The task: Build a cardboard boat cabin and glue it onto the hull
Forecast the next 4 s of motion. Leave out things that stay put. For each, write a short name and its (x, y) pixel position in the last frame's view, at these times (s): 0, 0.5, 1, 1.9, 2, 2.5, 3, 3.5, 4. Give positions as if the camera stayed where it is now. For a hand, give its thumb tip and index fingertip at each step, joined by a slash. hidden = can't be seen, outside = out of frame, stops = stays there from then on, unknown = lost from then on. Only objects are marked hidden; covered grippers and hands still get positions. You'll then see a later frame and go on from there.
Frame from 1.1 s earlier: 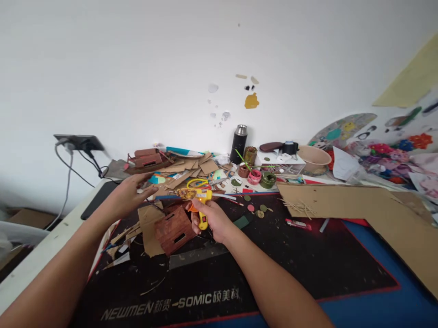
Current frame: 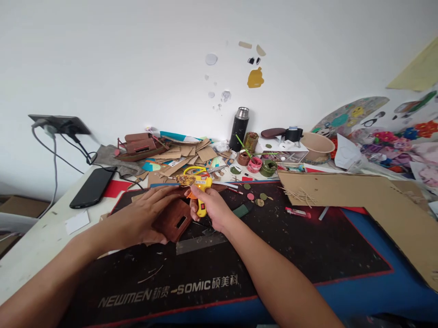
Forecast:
yellow hot glue gun: (201, 189) (205, 184) (203, 183) (208, 179) stops
brown cardboard cabin: (173, 220) (151, 169) (159, 175) (166, 181) (167, 181) (166, 180) (166, 180) (166, 180) hidden
left hand: (164, 234)/(182, 193) (159, 183)/(150, 150) (165, 188)/(153, 158) (173, 196)/(163, 164) stops
right hand: (191, 184)/(187, 196) (195, 180)/(191, 191) (191, 182)/(195, 197) (197, 179)/(202, 200) (196, 179)/(202, 201) stops

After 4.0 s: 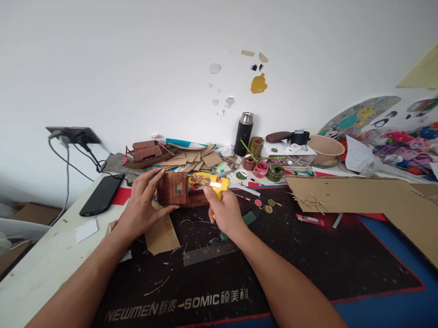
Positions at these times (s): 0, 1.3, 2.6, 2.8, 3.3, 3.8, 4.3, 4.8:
yellow hot glue gun: (214, 186) (213, 186) (210, 188) stops
brown cardboard cabin: hidden (172, 187) (169, 183) stops
right hand: (202, 186)/(211, 210) (200, 188)/(209, 210) (198, 192)/(206, 214) (197, 192)/(207, 214) (196, 192)/(205, 215) (195, 195)/(204, 216) (197, 192)/(202, 210) (197, 192)/(203, 212)

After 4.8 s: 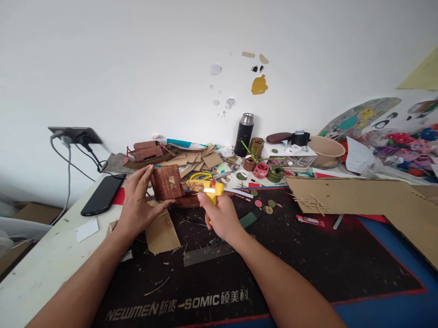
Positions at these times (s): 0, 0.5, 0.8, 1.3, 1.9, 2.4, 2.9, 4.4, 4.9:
yellow hot glue gun: (209, 190) (208, 190) (208, 190) (206, 191) (205, 191) (204, 192) (203, 192) (172, 229) (150, 257)
brown cardboard cabin: (168, 182) (167, 182) (166, 181) (163, 180) (161, 177) (160, 177) (158, 176) (113, 163) (144, 177)
left hand: (173, 196)/(154, 165) (173, 196)/(152, 164) (173, 196)/(151, 164) (171, 194)/(147, 163) (169, 193)/(144, 161) (168, 192)/(144, 161) (167, 191)/(142, 161) (130, 181)/(80, 149) (155, 196)/(128, 158)
right hand: (198, 193)/(204, 212) (196, 194)/(204, 213) (196, 194)/(204, 213) (195, 195)/(203, 215) (195, 196)/(203, 217) (193, 196)/(202, 217) (193, 197)/(203, 216) (167, 241)/(176, 231) (148, 274)/(160, 246)

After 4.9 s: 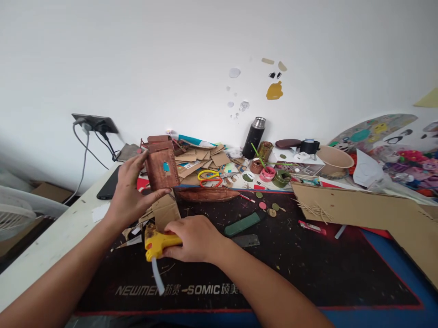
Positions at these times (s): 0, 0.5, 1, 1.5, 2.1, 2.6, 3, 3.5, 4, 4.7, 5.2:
yellow hot glue gun: (159, 243) (179, 245) stops
brown cardboard cabin: (162, 168) (178, 180) (193, 198) (204, 188) (214, 177) (209, 182) (209, 181) (208, 181) (208, 184) stops
left hand: (169, 186)/(149, 149) (176, 194)/(183, 159) (185, 206)/(208, 178) (190, 199)/(215, 173) (196, 204)/(199, 187) (196, 199)/(200, 187) (194, 198)/(199, 184) (194, 198)/(198, 183) (196, 206)/(199, 182) (197, 203)/(190, 198) (197, 198)/(196, 197)
right hand: (156, 257)/(167, 234) (192, 207)/(193, 214) (205, 191)/(204, 189) (214, 186)/(213, 187) (224, 177)/(227, 183) (219, 182)/(221, 185) (218, 182)/(221, 185) (216, 185)/(220, 189) (216, 187)/(219, 192) (216, 188)/(218, 191) (228, 175)/(228, 183)

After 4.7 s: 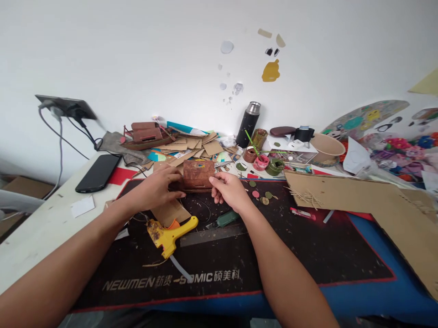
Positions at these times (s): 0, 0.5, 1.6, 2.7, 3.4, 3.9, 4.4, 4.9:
left hand: (188, 194)/(181, 189) (187, 189)/(186, 188) (189, 189)/(184, 190) (188, 189)/(189, 188) (190, 189)/(187, 187) (171, 178)/(170, 164) (179, 191)/(179, 171) (184, 193)/(186, 179)
right hand: (208, 178)/(210, 181) (220, 164)/(220, 172) (210, 177)/(212, 182) (212, 173)/(211, 178) (231, 157)/(228, 166) (235, 156)/(231, 164) (235, 156)/(231, 165) (230, 159)/(227, 167)

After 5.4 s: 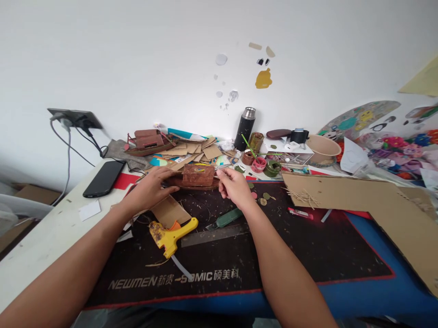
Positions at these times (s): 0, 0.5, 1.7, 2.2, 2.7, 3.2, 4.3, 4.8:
left hand: (181, 187)/(182, 174) (178, 185)/(179, 172) (188, 191)/(188, 190) (188, 191)/(190, 188) (191, 192)/(195, 189) (192, 191)/(197, 188) (196, 190)/(197, 180) (196, 190)/(195, 183)
right hand: (216, 169)/(215, 177) (208, 186)/(207, 186) (211, 188)/(212, 191) (211, 189)/(212, 194) (209, 191)/(210, 194) (207, 193)/(206, 194) (206, 191)/(204, 192) (204, 191)/(203, 190)

